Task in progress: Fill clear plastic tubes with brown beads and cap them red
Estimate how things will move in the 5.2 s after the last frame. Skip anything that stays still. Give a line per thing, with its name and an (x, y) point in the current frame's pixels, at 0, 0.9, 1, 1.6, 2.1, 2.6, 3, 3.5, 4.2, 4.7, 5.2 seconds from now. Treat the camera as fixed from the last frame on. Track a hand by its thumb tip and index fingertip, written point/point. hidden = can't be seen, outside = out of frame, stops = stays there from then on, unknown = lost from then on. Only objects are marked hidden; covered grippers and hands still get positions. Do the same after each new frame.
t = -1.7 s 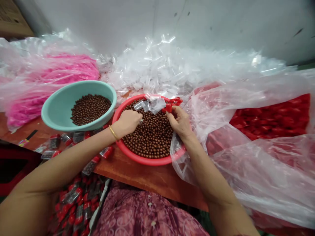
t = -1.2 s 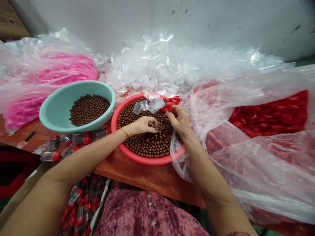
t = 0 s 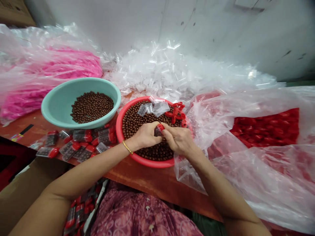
clear plastic tube: (157, 131) (104, 132) (99, 134) hidden hidden hidden hidden hidden hidden hidden hidden
red plastic cap: (161, 128) (110, 130) (105, 132) hidden hidden hidden hidden hidden hidden hidden hidden
clear plastic tube: (142, 110) (142, 110) (142, 110) (146, 109) (158, 130) (158, 124) (151, 131) (158, 123) (156, 127) (157, 125) (153, 125)
red plastic cap: hidden hidden hidden (177, 117) (178, 117) (173, 118) (174, 118) (172, 118) (171, 120) (161, 118) (158, 122)
left hand: (161, 137)/(159, 134) (117, 132)/(111, 132) (107, 134)/(101, 134) (145, 114)/(143, 112) (155, 133)/(159, 133) (162, 131)/(164, 126) (148, 131)/(147, 135) (161, 130)/(163, 124) (159, 136)/(159, 130) (157, 133)/(159, 131) (157, 134)/(158, 131)
right hand: (163, 129)/(159, 127) (180, 117)/(183, 115) (181, 121)/(184, 119) (178, 121)/(176, 116) (179, 120)/(176, 116) (176, 121)/(172, 120) (176, 120)/(173, 119) (175, 122)/(173, 119) (173, 113)/(173, 113) (164, 128)/(160, 122) (165, 132)/(157, 128)

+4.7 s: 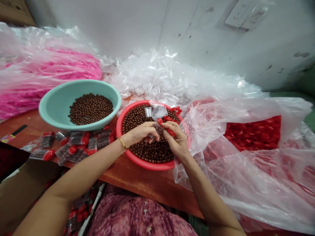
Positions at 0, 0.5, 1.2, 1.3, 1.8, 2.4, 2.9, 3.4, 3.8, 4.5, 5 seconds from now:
clear plastic tube: (157, 128) (154, 128) (154, 130) (155, 129) (154, 129) (155, 130) (154, 141) (97, 140) hidden hidden hidden
red plastic cap: (161, 122) (158, 125) (159, 124) (160, 126) (159, 127) (159, 128) (158, 141) (101, 138) hidden hidden hidden
clear plastic tube: (149, 112) (149, 112) (149, 112) (149, 112) (149, 112) (149, 112) (149, 112) (149, 112) (149, 112) (154, 121) (159, 128)
red plastic cap: hidden hidden hidden hidden hidden hidden hidden (167, 119) (170, 117) (171, 116) (173, 114)
left hand: (158, 136)/(159, 134) (157, 137)/(158, 134) (163, 125)/(160, 131) (163, 126)/(159, 131) (160, 136)/(157, 133) (157, 138)/(154, 137) (156, 144)/(155, 140) (101, 140)/(98, 140) (143, 115)/(139, 117) (143, 136)/(140, 142) (160, 134)/(159, 131)
right hand: (164, 131)/(160, 125) (165, 135)/(157, 132) (166, 134)/(162, 128) (165, 132)/(162, 124) (162, 129)/(156, 123) (167, 120)/(156, 124) (159, 118)/(148, 112) (172, 121)/(171, 121) (173, 120)/(170, 120) stops

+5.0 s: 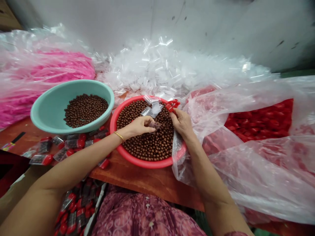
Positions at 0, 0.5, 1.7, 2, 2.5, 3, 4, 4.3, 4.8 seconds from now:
clear plastic tube: (155, 125) (153, 124) (151, 130) (151, 129) (154, 136) (157, 141) hidden hidden hidden
red plastic cap: (170, 108) (174, 109) (158, 129) (156, 126) (159, 135) (163, 139) hidden hidden hidden
clear plastic tube: hidden hidden hidden hidden hidden hidden (147, 110) (141, 120) (155, 127)
left hand: (156, 131)/(155, 127) (157, 132)/(159, 124) (153, 135)/(151, 133) (153, 135)/(152, 133) (156, 142)/(153, 140) (159, 145)/(157, 141) (144, 109)/(150, 111) (140, 118)/(137, 119) (152, 130)/(155, 130)
right hand: (171, 113)/(168, 113) (174, 114)/(169, 112) (162, 134)/(156, 125) (158, 134)/(155, 124) (174, 120)/(157, 117) (169, 114)/(150, 110) (166, 123)/(165, 120) (169, 120)/(167, 117) (169, 120)/(167, 118)

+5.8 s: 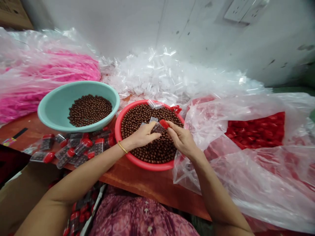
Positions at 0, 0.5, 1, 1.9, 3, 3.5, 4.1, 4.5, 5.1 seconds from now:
clear plastic tube: (158, 128) (156, 134) (157, 137) hidden hidden hidden hidden hidden hidden
red plastic cap: (164, 124) (162, 132) (163, 136) hidden hidden hidden hidden hidden hidden
clear plastic tube: (143, 125) (143, 125) (143, 125) (143, 125) hidden (163, 131) (161, 131) (157, 129) (161, 131)
red plastic cap: hidden hidden hidden (178, 108) (176, 115) (178, 116) (177, 120) (167, 127) (177, 123)
left hand: (160, 135)/(160, 132) (157, 141)/(155, 138) (156, 144)/(155, 141) (94, 138)/(93, 140) (145, 136)/(144, 139) (162, 137)/(162, 132) (165, 134)/(161, 130) (165, 137)/(161, 133) (166, 138)/(164, 134)
right hand: (167, 129)/(161, 123) (162, 139)/(159, 127) (166, 113)/(152, 115) (177, 111)/(180, 108) (180, 120)/(176, 118) (182, 119)/(178, 118) (173, 124)/(168, 122) (163, 132)/(158, 127) (168, 130)/(169, 130)

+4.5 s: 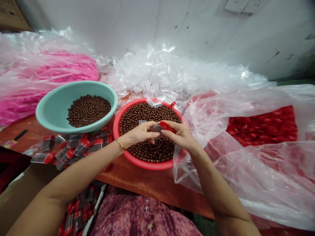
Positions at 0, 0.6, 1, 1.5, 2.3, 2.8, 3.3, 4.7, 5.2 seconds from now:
clear plastic tube: (155, 128) (158, 130) (158, 129) (157, 126) (155, 126) (155, 127) (155, 131) (156, 142) (102, 145)
red plastic cap: (165, 126) (175, 122) (169, 122) (169, 116) (162, 132) (161, 123) (161, 128) (161, 142) (110, 144)
left hand: (164, 136)/(160, 132) (164, 137)/(163, 132) (164, 136)/(161, 133) (164, 133)/(162, 129) (162, 135)/(159, 130) (163, 133)/(161, 129) (159, 138)/(159, 135) (158, 149)/(155, 147) (116, 146)/(110, 149)
right hand: (161, 131)/(156, 126) (166, 129)/(168, 128) (169, 127)/(165, 126) (165, 117)/(164, 116) (167, 129)/(161, 124) (165, 129)/(160, 116) (163, 134)/(157, 124) (159, 120)/(151, 112) (172, 108)/(167, 105)

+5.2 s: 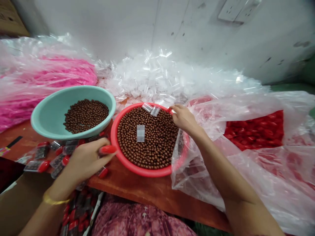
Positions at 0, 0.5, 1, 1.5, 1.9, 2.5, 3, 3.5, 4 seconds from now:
clear plastic tube: (99, 152) (82, 180) hidden hidden hidden hidden hidden hidden hidden
red plastic cap: (108, 150) (88, 171) hidden hidden hidden hidden hidden hidden hidden
clear plastic tube: (141, 137) (141, 137) (141, 137) (143, 129) (138, 138) (160, 132) (154, 133) (159, 138) (157, 135)
red plastic cap: (170, 110) (176, 106) (145, 124) (153, 118) (162, 121) (178, 126) (168, 136) (166, 127) (169, 129)
clear plastic tube: (141, 129) (141, 129) (143, 130) (147, 125) (135, 119) hidden hidden hidden hidden
left hand: (114, 152)/(108, 155) (92, 158)/(89, 158) (144, 136)/(137, 134) (145, 131)/(142, 133) (136, 137)/(134, 140) (159, 138)/(159, 133) (157, 137)/(156, 133) (162, 142)/(163, 139) (161, 138)/(160, 135)
right hand: (170, 113)/(166, 109) (173, 108)/(172, 109) (143, 127)/(145, 129) (146, 122)/(150, 125) (145, 106)/(149, 111) (175, 120)/(172, 121) (173, 140)/(172, 139) (162, 134)/(159, 130) (160, 132)/(161, 132)

